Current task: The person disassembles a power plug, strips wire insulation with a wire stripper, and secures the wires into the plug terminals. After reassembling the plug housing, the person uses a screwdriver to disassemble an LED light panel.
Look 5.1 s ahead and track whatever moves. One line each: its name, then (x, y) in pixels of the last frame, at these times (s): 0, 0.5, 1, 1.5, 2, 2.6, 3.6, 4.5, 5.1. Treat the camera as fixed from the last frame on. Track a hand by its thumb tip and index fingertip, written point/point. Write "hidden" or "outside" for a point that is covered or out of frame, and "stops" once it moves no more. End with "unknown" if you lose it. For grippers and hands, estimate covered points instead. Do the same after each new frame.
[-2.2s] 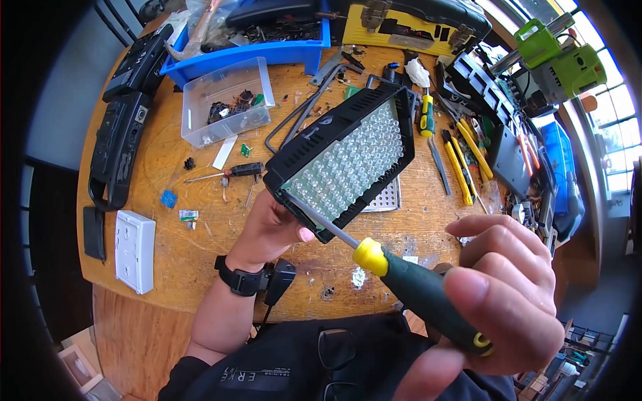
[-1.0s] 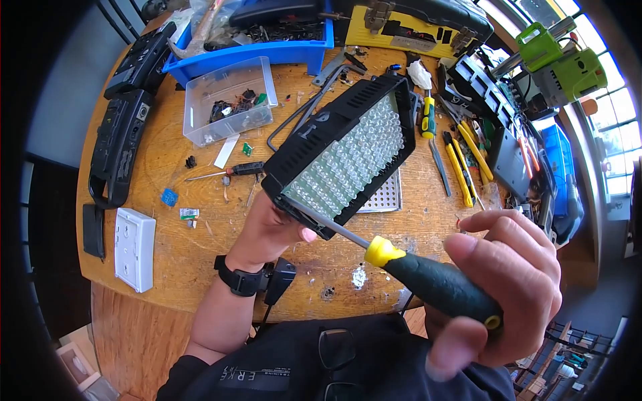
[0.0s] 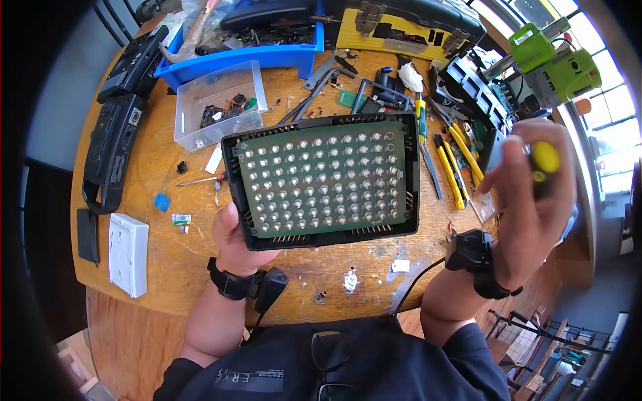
black LED light panel: (321, 182) (335, 197) (332, 201) (330, 199) (331, 202) (328, 202) (328, 202) (320, 190) (326, 196)
green and yellow screwdriver: (537, 166) (458, 184) (448, 187) (445, 190) (447, 192) (446, 190) (445, 184) (531, 182) (546, 198)
left hand: (213, 207)/(272, 164) (229, 231)/(281, 177) (285, 247)/(298, 154) (304, 249)/(295, 151) (300, 246)/(301, 150) (283, 248)/(294, 158) (217, 264)/(294, 147) (242, 258)/(291, 143) (267, 257)/(291, 142)
right hand: (513, 145)/(514, 138) (414, 183)/(420, 111) (402, 194)/(407, 128) (396, 196)/(406, 129) (399, 196)/(405, 133) (399, 190)/(406, 132) (398, 182)/(402, 128) (564, 195)/(553, 140) (591, 307)/(629, 196)

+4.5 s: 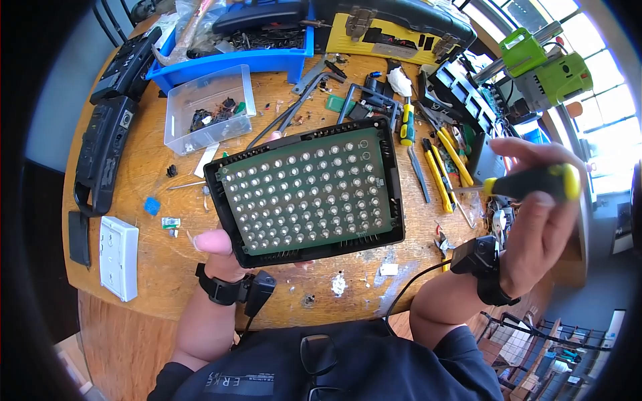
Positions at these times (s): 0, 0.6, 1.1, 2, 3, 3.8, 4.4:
black LED light panel: (306, 194) (313, 201) (313, 200) (311, 182) hidden (299, 168) (300, 169)
green and yellow screwdriver: (517, 185) (532, 201) (514, 201) (492, 206) (477, 174) (477, 159) (470, 162)
left hand: (229, 262)/(278, 147) (253, 262)/(278, 147) (265, 259)/(274, 143) (296, 256)/(260, 141) unknown
right hand: (550, 198)/(540, 143) (581, 308)/(619, 197) (554, 300)/(606, 197) (517, 273)/(602, 230) (515, 216)/(550, 185) (512, 194)/(557, 157) (503, 212)/(551, 166)

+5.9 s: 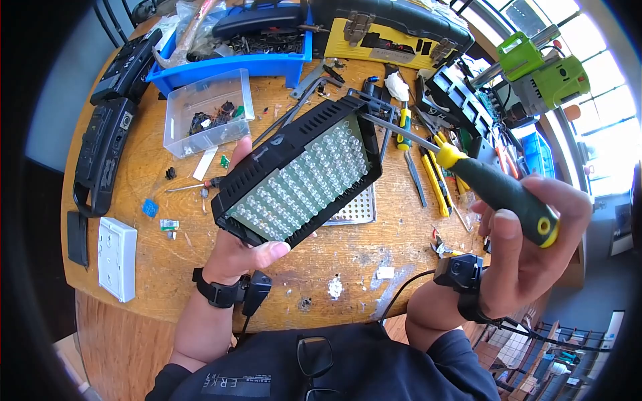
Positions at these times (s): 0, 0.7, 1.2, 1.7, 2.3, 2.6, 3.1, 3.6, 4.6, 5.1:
black LED light panel: (299, 176) (302, 177) (297, 173) (295, 171) (294, 172) (299, 176) (305, 182) (301, 177) (292, 170) (280, 164)
green and yellow screwdriver: (468, 169) (466, 167) (465, 166) (462, 158) (466, 164) (466, 167) (471, 175) (471, 168) (460, 160) (448, 146)
left hand: (286, 245)/(241, 136) (287, 244)/(248, 138) (282, 245)/(241, 136) (282, 244)/(245, 134) (282, 246)/(243, 135) (285, 246)/(241, 137) (289, 248)/(256, 143) (287, 245)/(246, 139) (282, 242)/(239, 133) (268, 241)/(231, 134)
right hand: (510, 211)/(555, 164) (496, 196)/(531, 174) (497, 206)/(537, 171) (483, 188)/(515, 159) (505, 202)/(548, 165) (496, 203)/(532, 176) (503, 212)/(544, 175) (489, 197)/(524, 175) (481, 187)/(516, 174) (474, 162)/(499, 179)

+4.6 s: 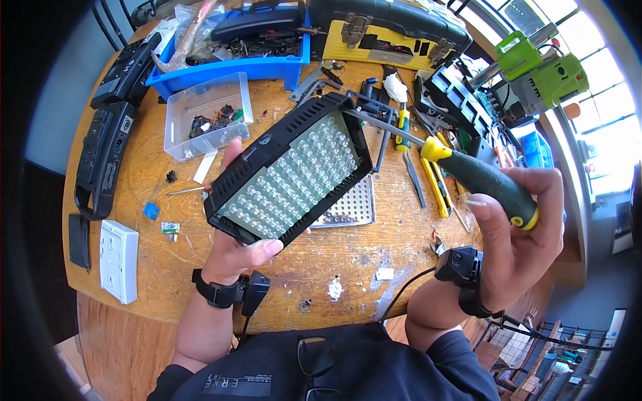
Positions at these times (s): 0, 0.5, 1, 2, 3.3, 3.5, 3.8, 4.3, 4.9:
black LED light panel: (290, 173) (278, 168) (266, 159) (277, 165) (278, 164) (277, 165) stops
green and yellow screwdriver: (455, 162) (443, 148) (481, 162) (461, 169) (461, 168) (461, 168) (462, 164) (462, 167) (430, 164)
left hand: (281, 244)/(238, 137) (267, 243)/(230, 138) (219, 215)/(261, 164) (224, 224)/(263, 166) (237, 230)/(242, 148) (237, 230)/(241, 148) unknown
right hand: (476, 189)/(513, 175) (469, 164)/(496, 180) (560, 163)/(527, 130) (528, 182)/(533, 140) (520, 189)/(539, 135) (518, 191)/(540, 137) (525, 184)/(538, 136) (515, 182)/(538, 141) (526, 215)/(542, 101)

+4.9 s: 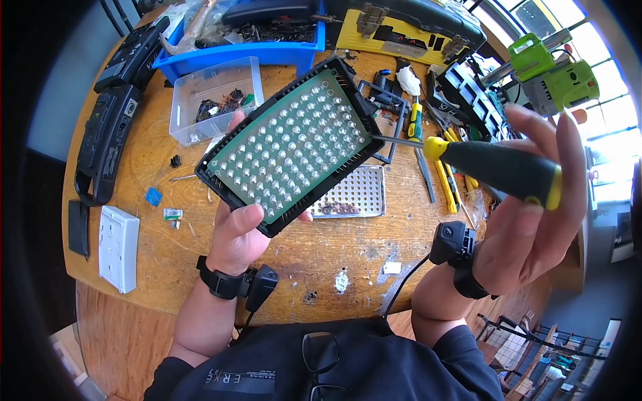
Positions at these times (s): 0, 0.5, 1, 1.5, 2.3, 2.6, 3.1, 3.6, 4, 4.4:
black LED light panel: (288, 147) (286, 148) (295, 157) (301, 161) (294, 155) (298, 159) (297, 158) (292, 155) (281, 146) (257, 138)
green and yellow screwdriver: (461, 154) (442, 140) (451, 164) (448, 164) (445, 159) (450, 165) (444, 163) (443, 170) (456, 173) (455, 164)
left hand: (249, 209)/(276, 143) (256, 200)/(276, 145) (256, 207)/(273, 142) (267, 210)/(257, 129) (251, 203)/(272, 142) (262, 210)/(260, 131) (260, 205)/(266, 135) (258, 210)/(251, 130) (250, 217)/(250, 135) (253, 235)/(258, 155)
right hand: (557, 209)/(565, 103) (499, 170)/(540, 88) (523, 180)/(584, 83) (495, 196)/(563, 93) (492, 191)/(566, 92) (484, 190)/(564, 99) (499, 217)/(536, 109) (495, 232)/(563, 148) (491, 238)/(552, 175) (476, 230)/(524, 174)

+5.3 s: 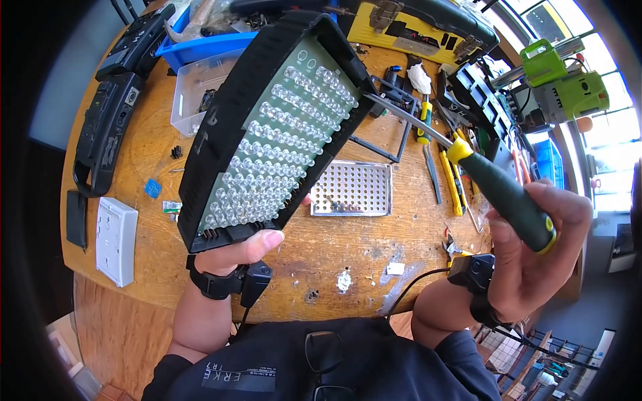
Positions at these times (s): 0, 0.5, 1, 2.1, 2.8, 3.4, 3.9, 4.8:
black LED light panel: (274, 140) (276, 142) (264, 137) (261, 132) (265, 129) (261, 126) (261, 122) (310, 155)
green and yellow screwdriver: (475, 164) (470, 157) (470, 157) (459, 149) (449, 142) (457, 138) (461, 142) (407, 253)
left hand: (275, 240)/(269, 154) (279, 238)/(279, 159) (273, 237)/(269, 150) (269, 234)/(269, 153) (267, 225)/(272, 151) (263, 226)/(268, 146) (235, 206)/(264, 132) (254, 219)/(311, 151)
right hand: (500, 214)/(541, 177) (500, 193)/(524, 170) (492, 198)/(533, 164) (479, 181)/(500, 177) (469, 171)/(499, 162) (482, 178)/(514, 154) (484, 177)/(504, 169) (427, 304)/(457, 236)

